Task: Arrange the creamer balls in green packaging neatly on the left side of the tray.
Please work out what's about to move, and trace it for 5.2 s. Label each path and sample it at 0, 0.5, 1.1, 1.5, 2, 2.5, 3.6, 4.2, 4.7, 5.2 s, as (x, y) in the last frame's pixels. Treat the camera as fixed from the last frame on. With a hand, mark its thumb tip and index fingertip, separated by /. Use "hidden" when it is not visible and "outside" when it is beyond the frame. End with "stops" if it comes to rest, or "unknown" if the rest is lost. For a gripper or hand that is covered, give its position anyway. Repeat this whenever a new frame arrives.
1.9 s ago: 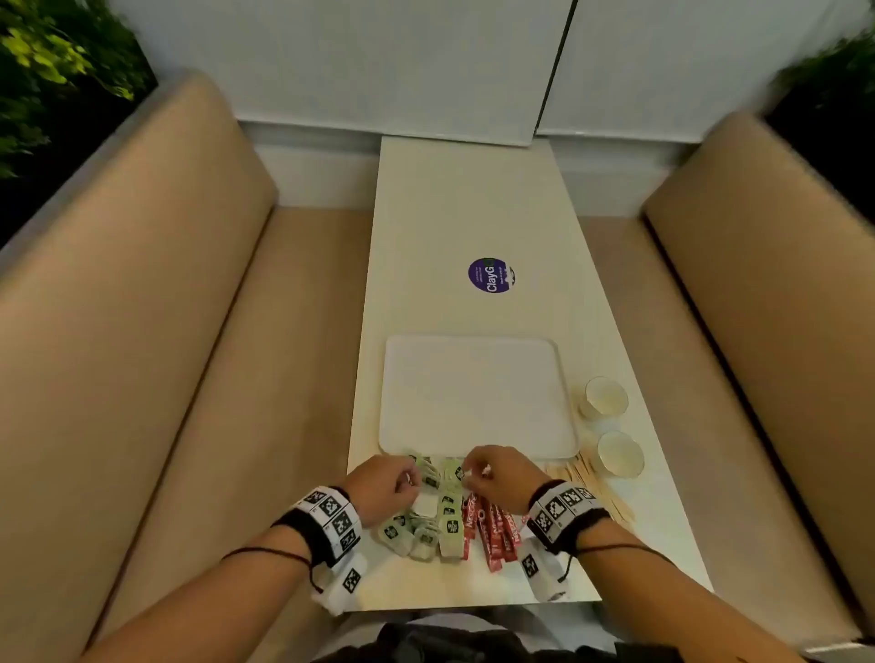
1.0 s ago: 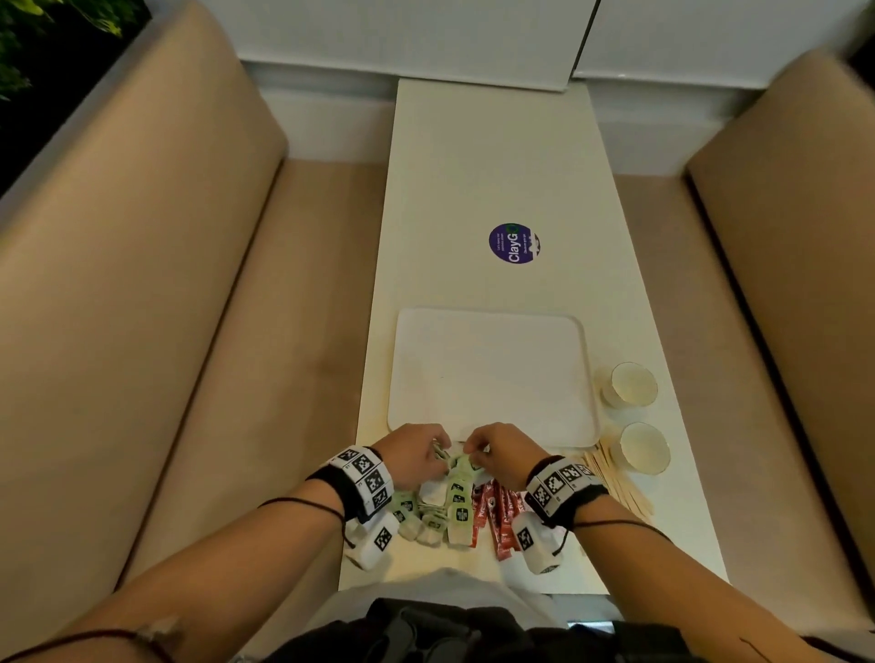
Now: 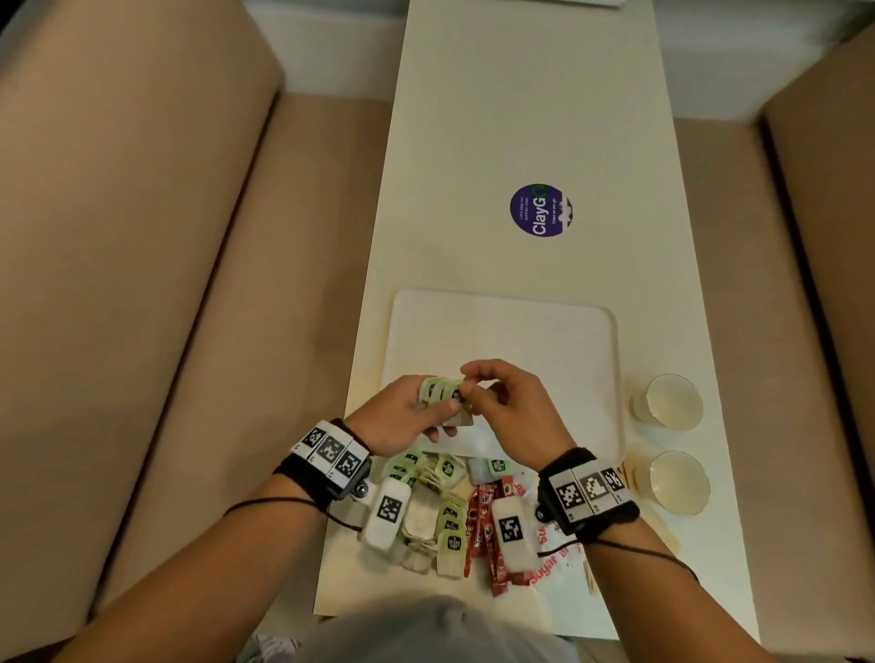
green creamer packet: (454, 396) (441, 358) (427, 287) (409, 279) stops
green creamer packet: hidden (412, 364) (371, 318) (378, 314) (372, 316) (398, 310) (435, 282) (427, 282) stops
green creamer packet: hidden hidden hidden hidden hidden hidden (385, 284) (374, 288) (390, 292) (414, 303)
left hand: (457, 400)/(466, 404) (438, 364)/(438, 371) (393, 322)/(390, 322) (393, 331)/(387, 325) (388, 330)/(383, 325) (403, 328)/(409, 307) (401, 305)/(391, 297) (393, 303)/(385, 295) (403, 315)/(406, 281) (424, 322)/(430, 303)
right hand: (467, 385)/(462, 375) (445, 374)/(443, 391) (436, 305)/(433, 324) (414, 290)/(414, 302) (411, 288)/(418, 307) (410, 324)/(413, 325) (435, 295)/(442, 300) (437, 296)/(451, 279) (433, 311)/(433, 303) (429, 323)/(425, 326)

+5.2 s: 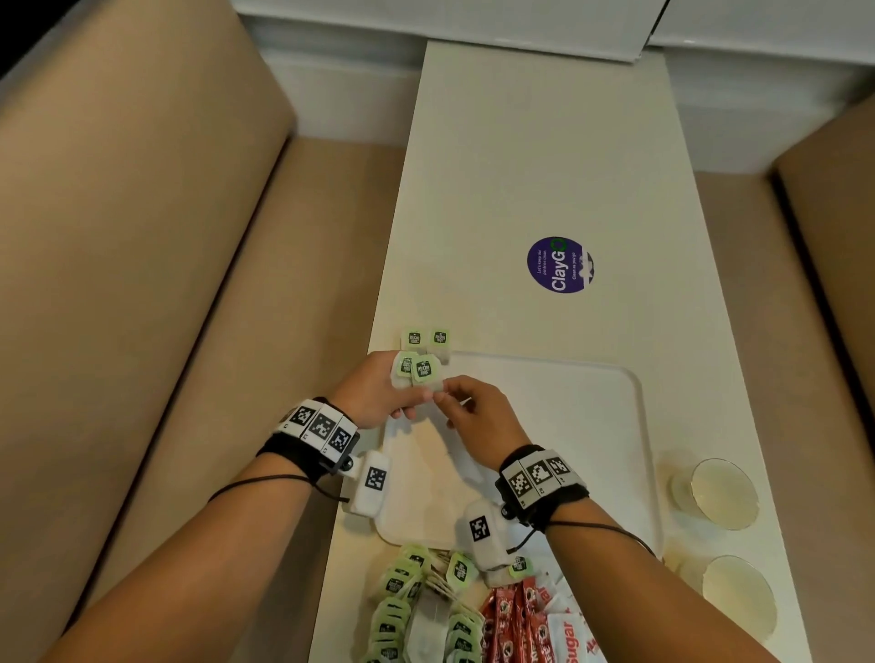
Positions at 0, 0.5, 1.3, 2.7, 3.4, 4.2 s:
green creamer packet: (425, 370) (471, 350) (463, 346) (463, 341) (455, 343) (457, 347)
green creamer packet: (403, 366) (399, 359) (415, 353) stops
left hand: (435, 392)/(443, 371) (412, 373)/(416, 370) (420, 374)/(406, 384) (407, 370)/(393, 348) (426, 363)/(394, 346) (418, 380)/(395, 371)
right hand: (440, 392)/(435, 394) (480, 371)/(472, 375) (454, 375)/(457, 389) (453, 351)/(460, 361) (460, 349)/(470, 353) (460, 383)/(467, 385)

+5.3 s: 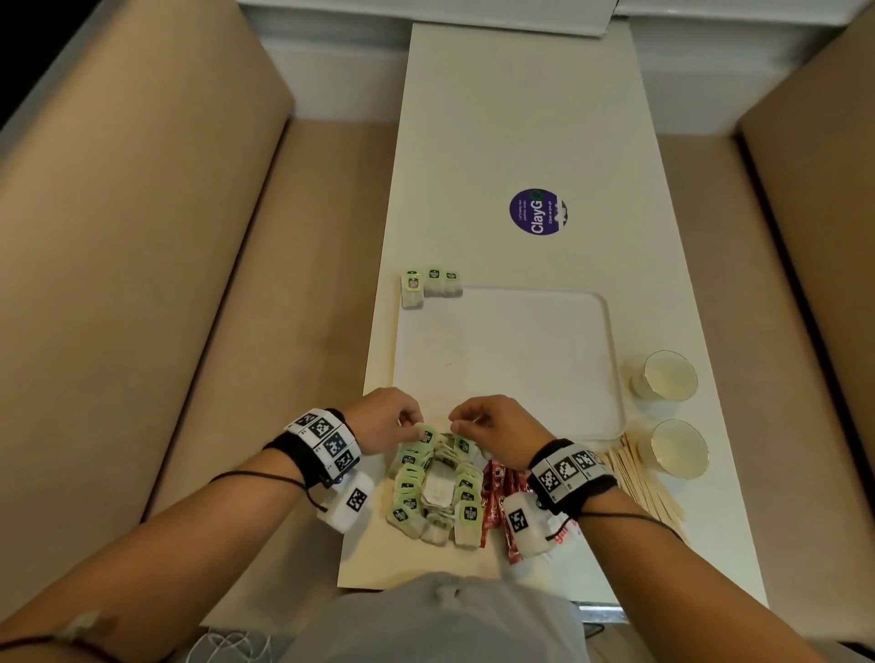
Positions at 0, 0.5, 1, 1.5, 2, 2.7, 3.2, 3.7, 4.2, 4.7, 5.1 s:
green creamer packet: hidden hidden hidden (431, 388) (428, 357) (438, 341) (437, 306) (434, 291) (434, 284) stops
green creamer packet: hidden hidden hidden hidden hidden (420, 330) (413, 306) (404, 293) (409, 294) (434, 298) (443, 302)
green creamer packet: hidden hidden hidden hidden (414, 370) (410, 342) (404, 316) (396, 302) (401, 305) (414, 311) (419, 312)
green creamer packet: hidden hidden hidden (417, 417) (436, 420) stops
left hand: (425, 433)/(417, 435) (410, 451)/(406, 447) (416, 429)/(414, 426) (421, 387)/(423, 391) (434, 385)/(433, 367) (431, 352)/(430, 343) (422, 320)/(421, 318) (411, 305)/(412, 305) (416, 310)/(418, 301) (436, 310)/(433, 301) (441, 308)/(435, 300)
right hand: (453, 422)/(450, 421) (434, 429)/(432, 423) (428, 431)/(426, 421) (433, 395)/(434, 404) (442, 351)/(436, 366) (451, 327)/(448, 339) (446, 315)/(445, 331) (444, 303)/(441, 319) (442, 290)/(446, 316) (443, 306)/(439, 319) (449, 316)/(449, 326)

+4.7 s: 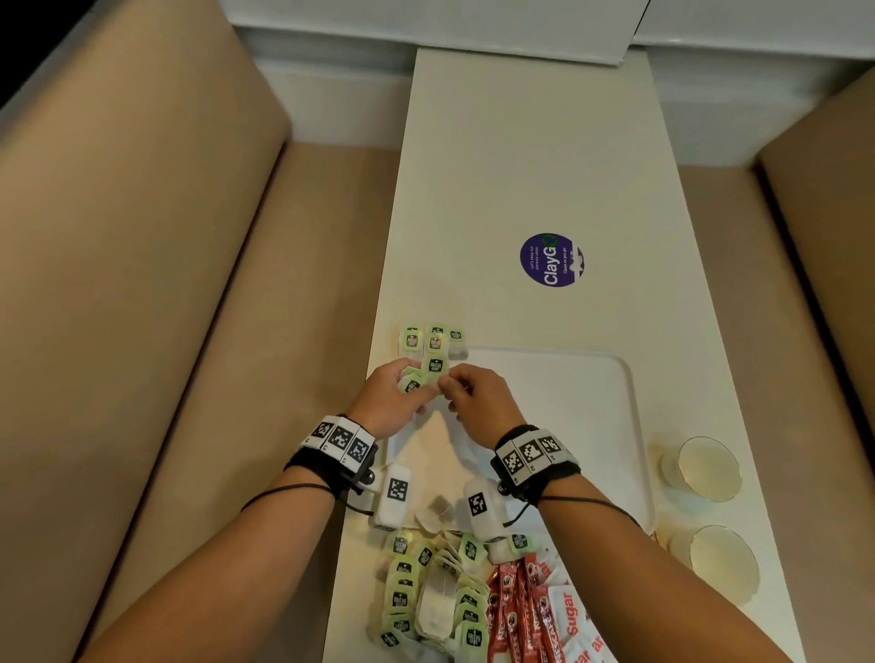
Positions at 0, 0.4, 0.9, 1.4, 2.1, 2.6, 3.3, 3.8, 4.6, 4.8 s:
green creamer packet: (435, 368) (446, 371) (462, 350) stops
green creamer packet: (412, 384) (417, 385) (424, 370) (426, 375) (437, 381) (419, 382) (412, 358) stops
green creamer packet: hidden hidden hidden hidden (415, 389) (393, 395) (370, 382) (388, 378) (434, 369) (442, 355)
left hand: (437, 383)/(434, 372) (443, 380)/(437, 370) (446, 372)/(439, 369) (437, 395)/(444, 372) (431, 404)/(435, 375) (411, 399)/(415, 398) (374, 389)/(383, 391) (388, 384)/(398, 382) (417, 376)/(418, 364) (412, 376)/(404, 364)
right hand: (445, 378)/(440, 391) (452, 389)/(452, 398) (471, 366)/(480, 384) (464, 358)/(485, 363) (442, 391)/(446, 404) (423, 405)/(424, 416) (418, 378)/(420, 396) (414, 375)/(427, 386) (432, 381)/(439, 396) (441, 369)/(450, 390)

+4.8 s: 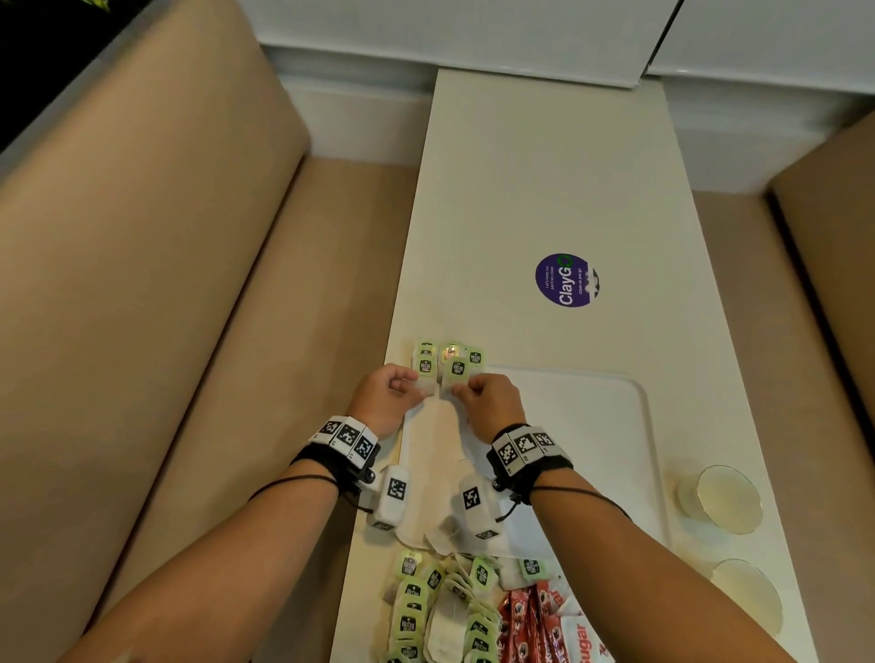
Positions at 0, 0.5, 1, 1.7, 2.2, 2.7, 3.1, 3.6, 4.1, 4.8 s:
green creamer packet: hidden hidden hidden hidden hidden hidden hidden hidden (464, 567) (457, 542)
green creamer packet: hidden hidden hidden hidden hidden hidden (438, 547) (417, 538) (431, 536) (421, 521)
left hand: (425, 392)/(418, 379) (420, 399)/(413, 387) (416, 428)/(405, 423) (430, 553)/(446, 532) (455, 549)/(439, 542) (464, 551)/(448, 558) (465, 578)/(448, 562) (438, 567)/(434, 546) (455, 576)/(448, 557) (446, 551)/(443, 537)
right hand: (455, 386)/(464, 407) (451, 385)/(456, 395) (464, 425)/(472, 426) (456, 591)/(471, 555) (462, 576)/(466, 569) (470, 565)/(474, 562) (463, 548)/(468, 543) (468, 582)/(499, 586) (470, 564)/(482, 567) (469, 548)/(489, 554)

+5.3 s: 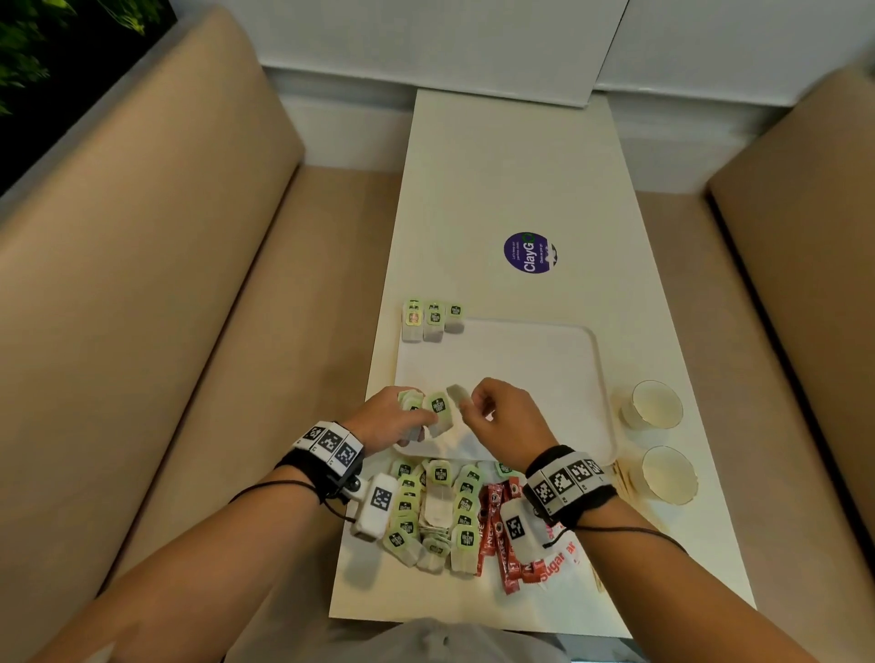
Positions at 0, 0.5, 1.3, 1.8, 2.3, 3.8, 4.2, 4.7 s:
green creamer packet: (440, 409) (441, 398) (453, 379) (460, 347) (457, 326) (454, 323) stops
green creamer packet: (412, 402) (416, 393) (424, 377) (426, 359) (429, 344) (420, 351) (424, 353) (424, 340)
green creamer packet: hidden hidden hidden hidden hidden (405, 343) (404, 348) (386, 339)
left hand: (436, 418)/(433, 420) (440, 407)/(438, 394) (440, 387)/(437, 387) (440, 363)/(437, 369) (441, 348)/(444, 351) (424, 354)/(426, 347) (426, 358)/(421, 346) (408, 340)/(402, 340)
right hand: (456, 392)/(475, 413) (449, 405)/(444, 407) (455, 376)/(459, 384) (465, 356)/(469, 365) (466, 336)/(465, 348) (463, 337)/(456, 327) (444, 348)/(435, 346) (434, 348)/(435, 359)

